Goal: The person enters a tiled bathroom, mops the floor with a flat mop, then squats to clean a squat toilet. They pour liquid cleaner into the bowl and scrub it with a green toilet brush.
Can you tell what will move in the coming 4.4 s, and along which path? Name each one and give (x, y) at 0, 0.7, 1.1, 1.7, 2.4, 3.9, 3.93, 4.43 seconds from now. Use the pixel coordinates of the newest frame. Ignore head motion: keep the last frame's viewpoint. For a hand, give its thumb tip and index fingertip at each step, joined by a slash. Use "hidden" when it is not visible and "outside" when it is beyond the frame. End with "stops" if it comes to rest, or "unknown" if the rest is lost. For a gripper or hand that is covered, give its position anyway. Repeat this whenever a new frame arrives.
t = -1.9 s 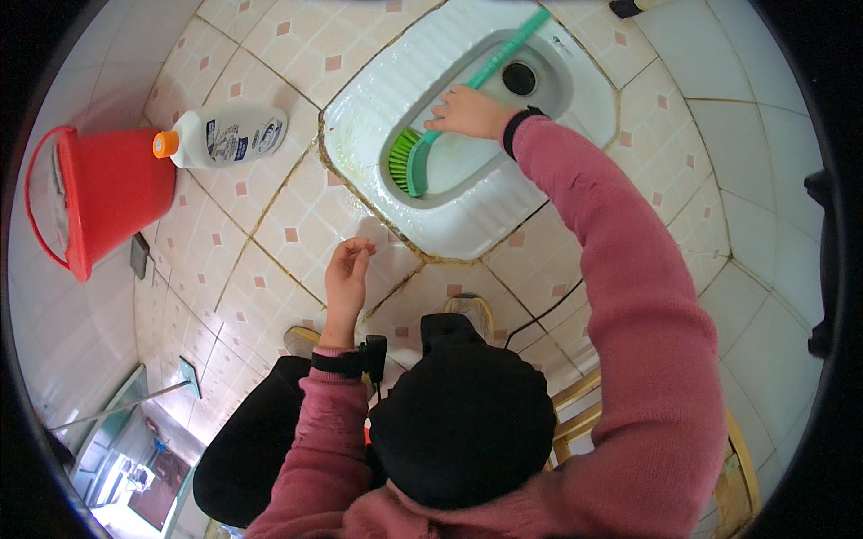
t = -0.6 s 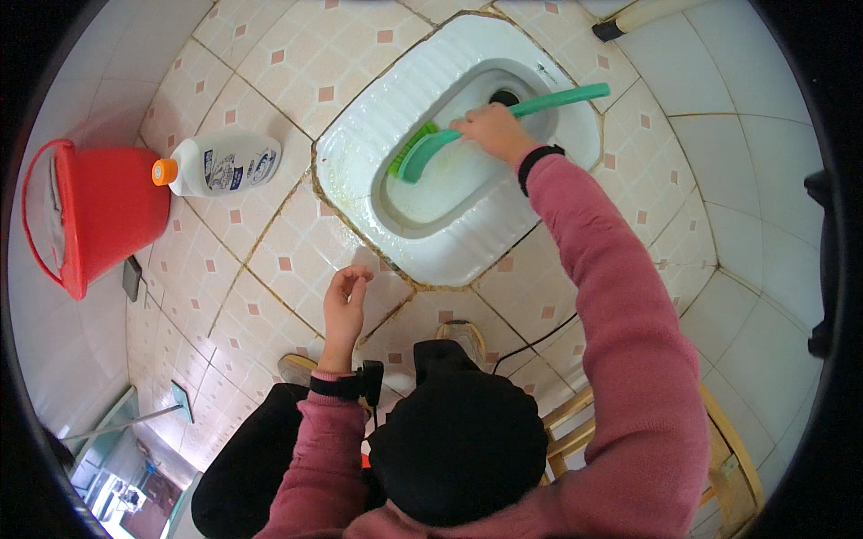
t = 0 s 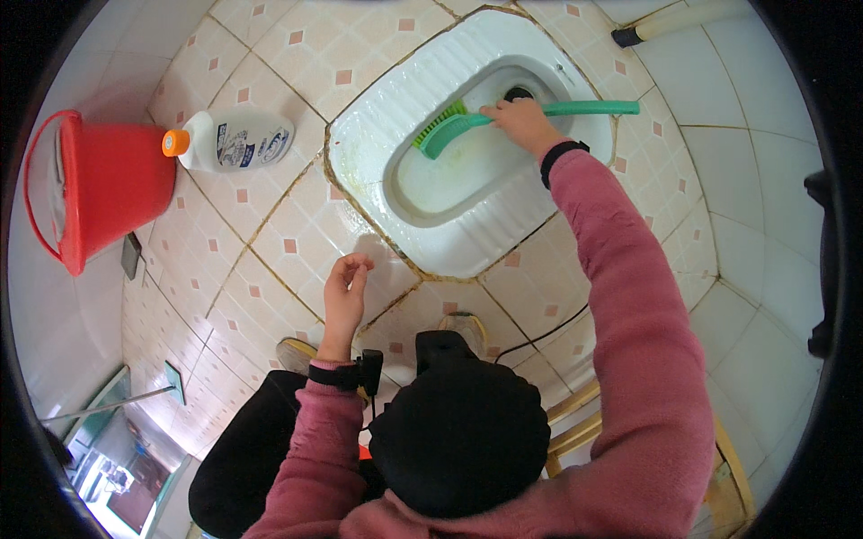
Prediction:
green toilet brush: (512, 112) (490, 136) (497, 128) (523, 135) (495, 136) (496, 157) (498, 152) (560, 95)
right hand: (495, 124)/(486, 111) (453, 164)/(475, 154) (463, 161)/(484, 144) (488, 160)/(507, 145) (467, 168)/(485, 152) (453, 175)/(473, 169) (455, 174)/(475, 166) (532, 124)/(551, 113)

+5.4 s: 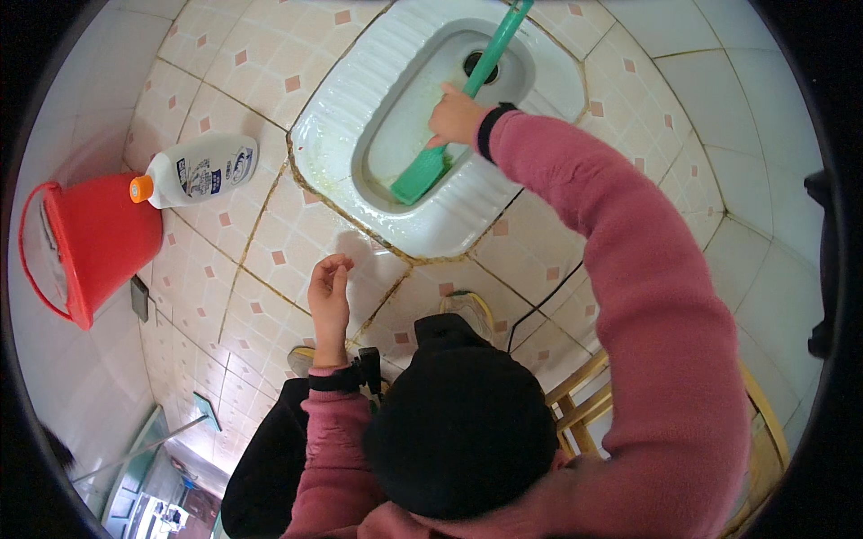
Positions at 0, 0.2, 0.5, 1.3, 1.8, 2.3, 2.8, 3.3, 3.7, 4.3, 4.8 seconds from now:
green toilet brush: (461, 100) (456, 112) (472, 92) (527, 63) (475, 98) (466, 105) (499, 81) (476, 121) (450, 166) (451, 161) (428, 157)
left hand: (342, 267)/(344, 258) (342, 266)/(345, 257) (343, 269)/(344, 260) (343, 272)/(343, 263) (341, 269)/(341, 260) (341, 268)/(343, 259) (338, 268)/(339, 258) (377, 244)/(381, 235) (466, 178)/(471, 175) (452, 176)/(442, 148) (425, 235)/(411, 208)
right hand: (436, 148)/(451, 130) (417, 153)/(439, 140) (425, 114)/(446, 109) (488, 102)/(517, 86) (445, 149)/(466, 122) (435, 156)/(456, 130) (471, 127)/(492, 103) (437, 153)/(456, 140) (471, 196)/(461, 163) (444, 189)/(443, 144) (417, 155)/(429, 138)

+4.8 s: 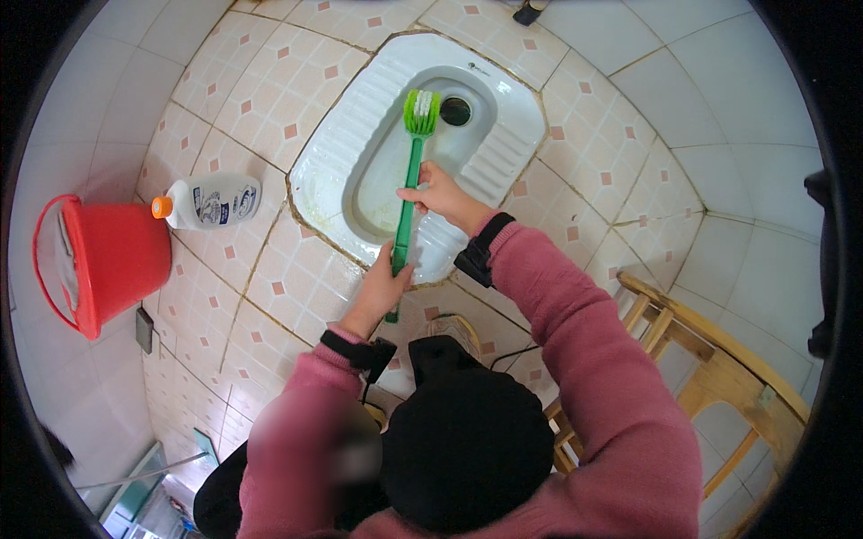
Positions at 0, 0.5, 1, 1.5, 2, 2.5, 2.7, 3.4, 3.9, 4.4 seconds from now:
green toilet brush: (409, 193) (423, 159) (416, 154) (445, 156) (413, 152) (419, 149) (418, 151) (432, 152) (440, 162) (411, 152)
left hand: (409, 263)/(397, 240) (413, 222)/(399, 204) (413, 220)/(402, 203) (423, 218)/(411, 197) (409, 210)/(397, 192) (405, 209)/(395, 192) (408, 212)/(397, 197) (403, 210)/(393, 190) (407, 222)/(398, 199) (402, 212)/(394, 198)
right hand: (398, 191)/(409, 176) (426, 116)/(423, 125) (414, 112)/(417, 121) (454, 117)/(448, 129) (416, 110)/(420, 120) (427, 106)/(428, 118) (419, 115)/(429, 124) (476, 189)/(469, 186) (492, 198)/(485, 193) (491, 196)/(485, 191)

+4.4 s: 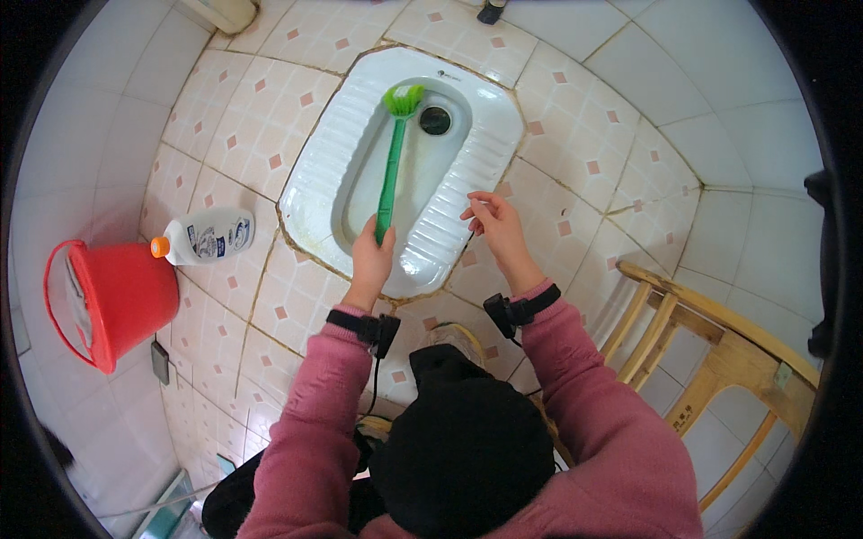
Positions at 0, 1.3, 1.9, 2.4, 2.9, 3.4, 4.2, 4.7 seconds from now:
green toilet brush: (392, 167) (367, 200) (361, 212) (358, 219) (342, 216) (372, 178) (392, 164) (391, 157)
left hand: (390, 228)/(382, 215) (302, 243)/(309, 219) (329, 249)/(313, 239) (346, 236)/(341, 220) (332, 228)/(329, 214) (367, 190)/(362, 177) (392, 172)/(382, 163) (390, 169)/(377, 166)
right hand: (474, 202)/(468, 197) (481, 205)/(473, 201) (370, 220)/(366, 227) (365, 213)/(363, 219) (447, 221)/(440, 213) (491, 215)/(483, 207) stops

